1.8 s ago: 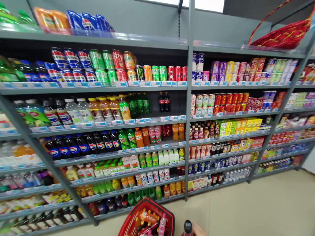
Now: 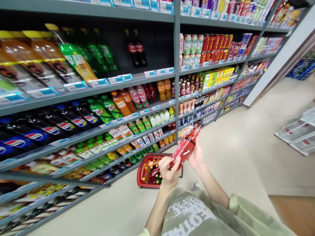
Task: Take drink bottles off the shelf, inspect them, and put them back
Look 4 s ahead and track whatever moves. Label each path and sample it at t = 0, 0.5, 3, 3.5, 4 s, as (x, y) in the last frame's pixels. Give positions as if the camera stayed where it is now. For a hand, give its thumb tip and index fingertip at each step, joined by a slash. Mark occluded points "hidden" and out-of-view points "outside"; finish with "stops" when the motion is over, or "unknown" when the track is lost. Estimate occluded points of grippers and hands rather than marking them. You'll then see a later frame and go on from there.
red Sting drink bottle: (185, 148) (184, 154) (152, 93) (151, 95) (152, 96)
left hand: (177, 159)/(179, 158) (175, 166)/(180, 167) unknown
right hand: (196, 136)/(186, 134) (198, 134)/(190, 133) (151, 91)/(152, 90) (147, 90)/(149, 89) (152, 98)/(152, 94)

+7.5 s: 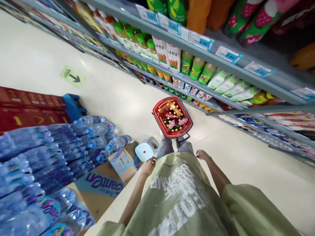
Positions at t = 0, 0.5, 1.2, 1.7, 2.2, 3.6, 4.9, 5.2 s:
red Sting drink bottle: (170, 115) (170, 115) (170, 115) (169, 116) (168, 122) (218, 149) (208, 149) (212, 164)
right hand: (195, 150)/(197, 153) (180, 117)/(182, 116) (176, 118)/(179, 114) (172, 122)/(175, 121) (172, 126)/(173, 126) unknown

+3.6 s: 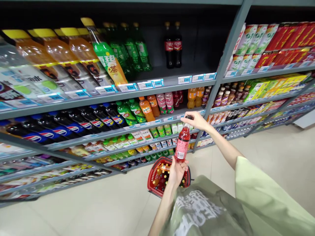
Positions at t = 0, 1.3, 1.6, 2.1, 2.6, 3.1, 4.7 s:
red Sting drink bottle: (183, 144) (184, 149) (192, 154) (201, 155) (208, 132) (203, 109) (188, 100)
left hand: (175, 155)/(185, 157) (183, 164)/(173, 160) (192, 162)/(189, 150) (204, 156)/(210, 151) (211, 139)/(216, 138) (205, 113)/(207, 112) (197, 96)/(189, 89)
right hand: (181, 119)/(186, 123) (182, 154)/(185, 139) (189, 158)/(192, 148) (202, 160)/(200, 150) (208, 134)/(207, 128) (200, 112)/(199, 107) (188, 111)/(187, 107)

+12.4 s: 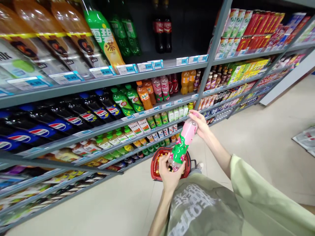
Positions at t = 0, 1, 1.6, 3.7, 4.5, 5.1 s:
pink and green drink bottle: (183, 144) (187, 143) (176, 139) (191, 112) (179, 98) (168, 100)
left hand: (182, 162)/(171, 155) (183, 164)/(189, 166) (171, 157)/(167, 157) (200, 117)/(200, 116) (184, 108)/(185, 105) (170, 102)/(172, 99)
right hand: (190, 115)/(190, 112) (194, 114)/(190, 115) (187, 109)/(175, 111) (193, 118)/(188, 116) unknown

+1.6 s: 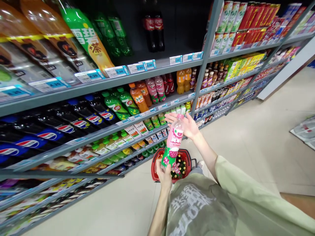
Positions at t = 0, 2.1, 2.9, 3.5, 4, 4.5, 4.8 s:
pink and green drink bottle: (173, 143) (188, 113) (174, 100) (163, 101) (159, 94) (156, 89) (156, 90)
left hand: (169, 163)/(165, 162) (197, 119)/(198, 117) (180, 110)/(181, 106) (166, 104)/(167, 100) (159, 90)/(160, 85) (156, 88)/(154, 80) (157, 87)/(152, 80)
right hand: (183, 112)/(170, 114) (190, 120)/(185, 118) unknown

